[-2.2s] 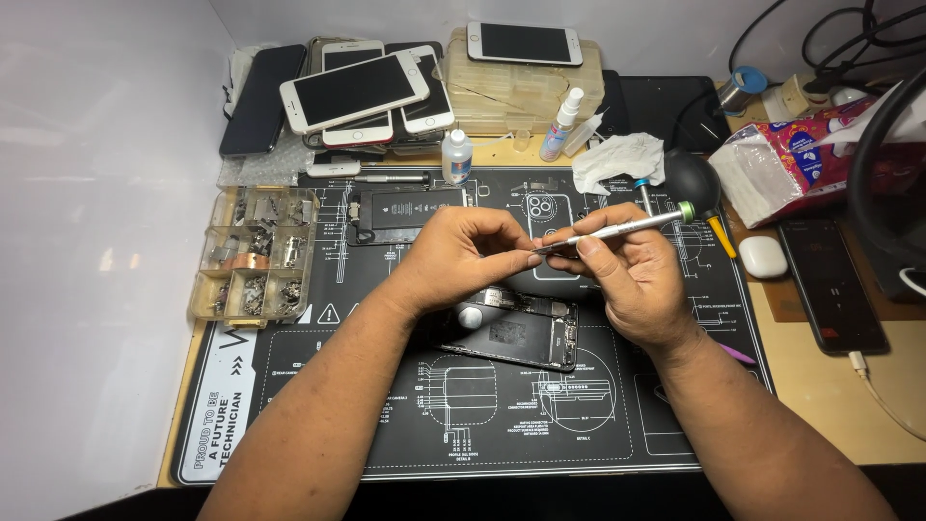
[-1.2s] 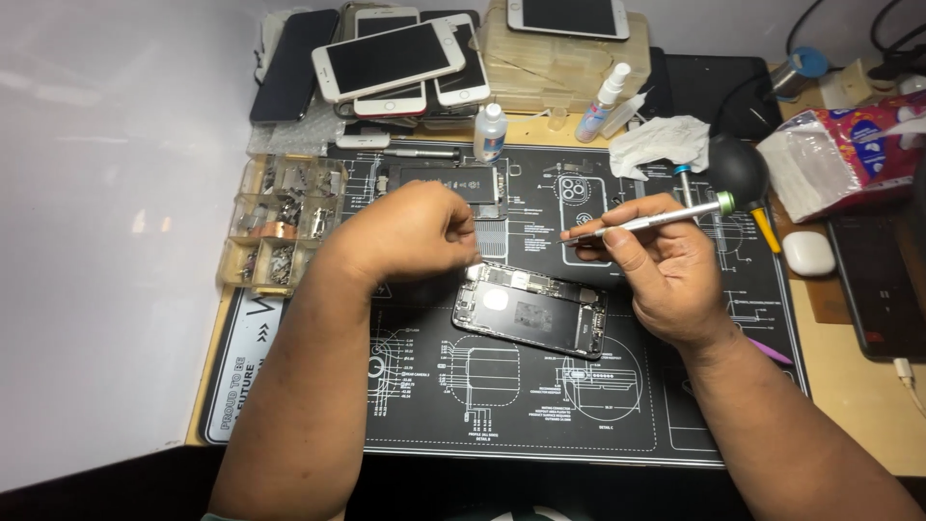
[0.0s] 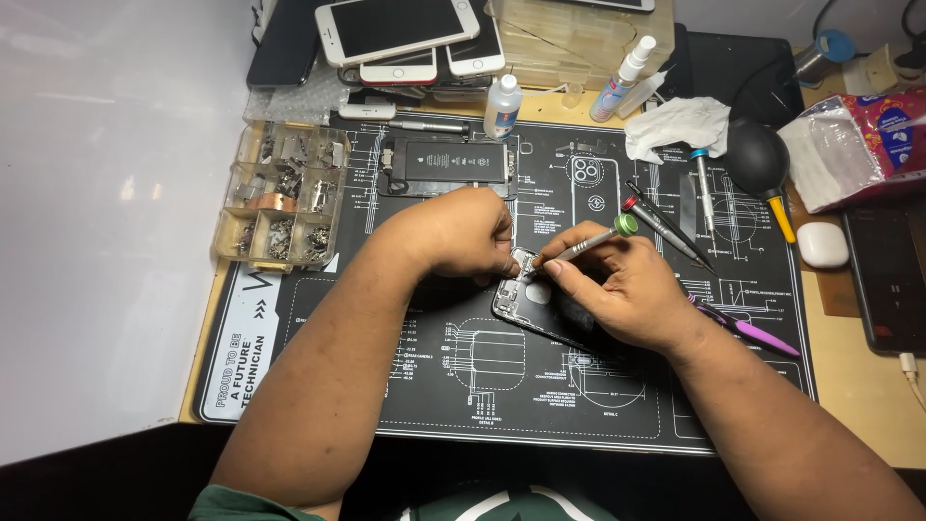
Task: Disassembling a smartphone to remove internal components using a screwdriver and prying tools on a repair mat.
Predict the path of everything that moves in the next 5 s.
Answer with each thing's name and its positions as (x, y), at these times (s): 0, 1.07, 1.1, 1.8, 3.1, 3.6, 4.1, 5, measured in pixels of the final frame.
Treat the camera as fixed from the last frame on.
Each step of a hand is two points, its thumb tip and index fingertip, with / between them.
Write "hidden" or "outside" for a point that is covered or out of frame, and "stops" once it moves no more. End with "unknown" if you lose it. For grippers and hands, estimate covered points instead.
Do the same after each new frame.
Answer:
silver screwdriver with green cap: (584, 246) (550, 249) (547, 247) (552, 245) (527, 247) (529, 249) (528, 248) (538, 249)
left hand: (512, 274)/(492, 277) (502, 241)/(490, 261) (498, 234)/(489, 255) (550, 260)/(560, 244) (511, 228)/(517, 216) (494, 218)/(519, 216) stops
right hand: (550, 261)/(543, 254) (531, 266)/(527, 255) (529, 264)/(527, 254) (516, 270)/(533, 260) (532, 237)/(524, 233) (529, 241)/(525, 224) (521, 255)/(515, 221) (545, 252)/(547, 217)

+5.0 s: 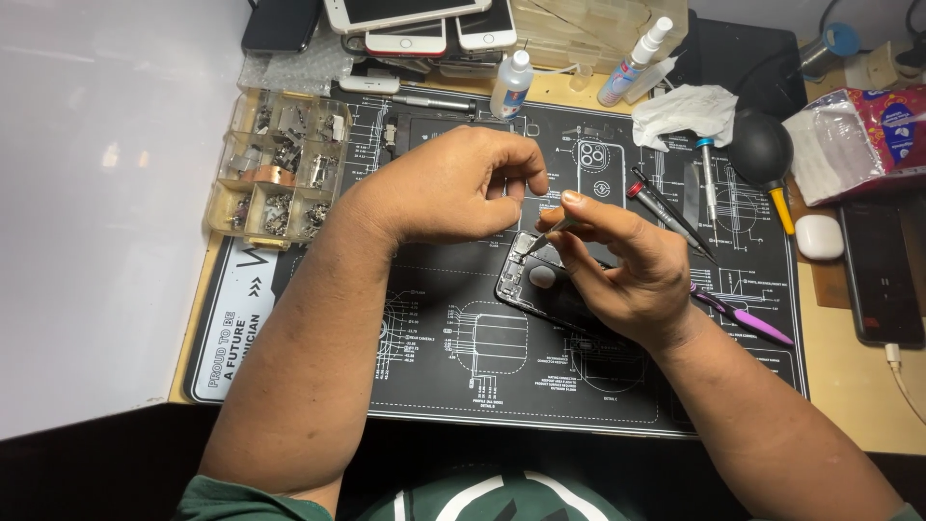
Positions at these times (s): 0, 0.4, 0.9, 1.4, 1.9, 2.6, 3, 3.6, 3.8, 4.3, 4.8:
silver screwdriver with green cap: (550, 232) (644, 199) (630, 208) (631, 211) (645, 184) (633, 152) (646, 158) (687, 174) stops
opened smartphone chassis: (561, 294) (561, 294) (583, 290) (584, 289) (585, 291) (577, 292) stops
left hand: (506, 201)/(536, 199) (495, 244)/(478, 248) (503, 250)/(486, 246) (510, 253)/(489, 251) (499, 243)/(484, 248) (525, 157)/(526, 161) (528, 160)/(531, 156) (589, 182)/(594, 165) stops
right hand: (555, 234)/(562, 198) (648, 202)/(693, 153) (634, 209)/(666, 167) (633, 214)/(663, 169) (640, 193)/(671, 129) (613, 153)/(604, 139) (621, 157)/(608, 142) (667, 173)/(648, 157) (661, 177)/(644, 161) (673, 178)/(662, 161) (672, 181)/(662, 166)

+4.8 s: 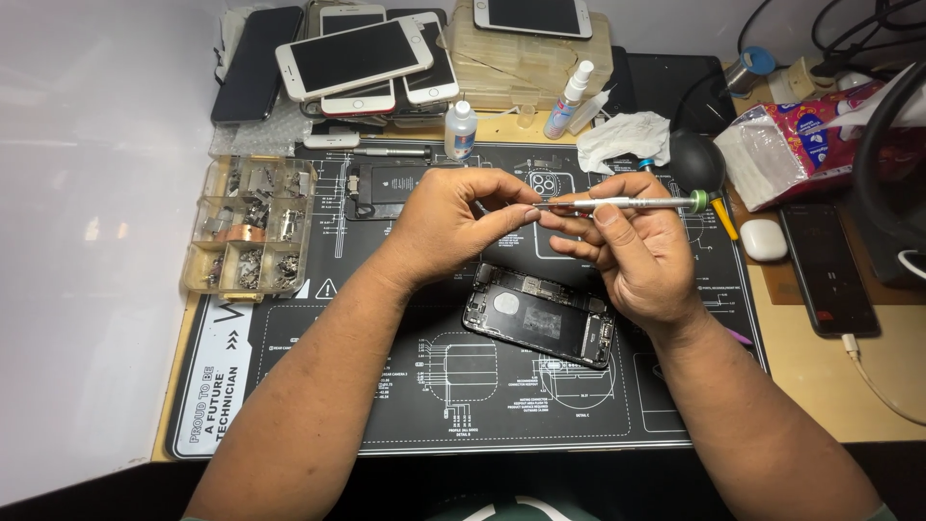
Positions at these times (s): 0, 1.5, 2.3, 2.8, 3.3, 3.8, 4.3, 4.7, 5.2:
silver screwdriver with green cap: (625, 203) (586, 249) (552, 252) (559, 247) (561, 247) (552, 260) (544, 260) (545, 261) (669, 171)
opened smartphone chassis: (538, 314) (510, 304) (509, 308) (518, 304) (518, 304) (518, 304) (515, 305) (513, 305) (522, 306)
left hand: (532, 209)/(538, 201) (501, 287)/(486, 263) (505, 288)/(488, 265) (564, 255)/(557, 242) (559, 246)/(581, 245) (490, 240)/(512, 240) (504, 284)/(506, 266) (506, 284)/(504, 266) (506, 291)/(506, 266)
right hand: (607, 207)/(597, 193) (562, 266)/(559, 267) (540, 265)/(550, 261) (540, 271)/(561, 268) (572, 244)/(565, 225) (553, 246)/(548, 231) (548, 247)/(537, 233) (549, 247)/(538, 232) (674, 175)/(670, 149)

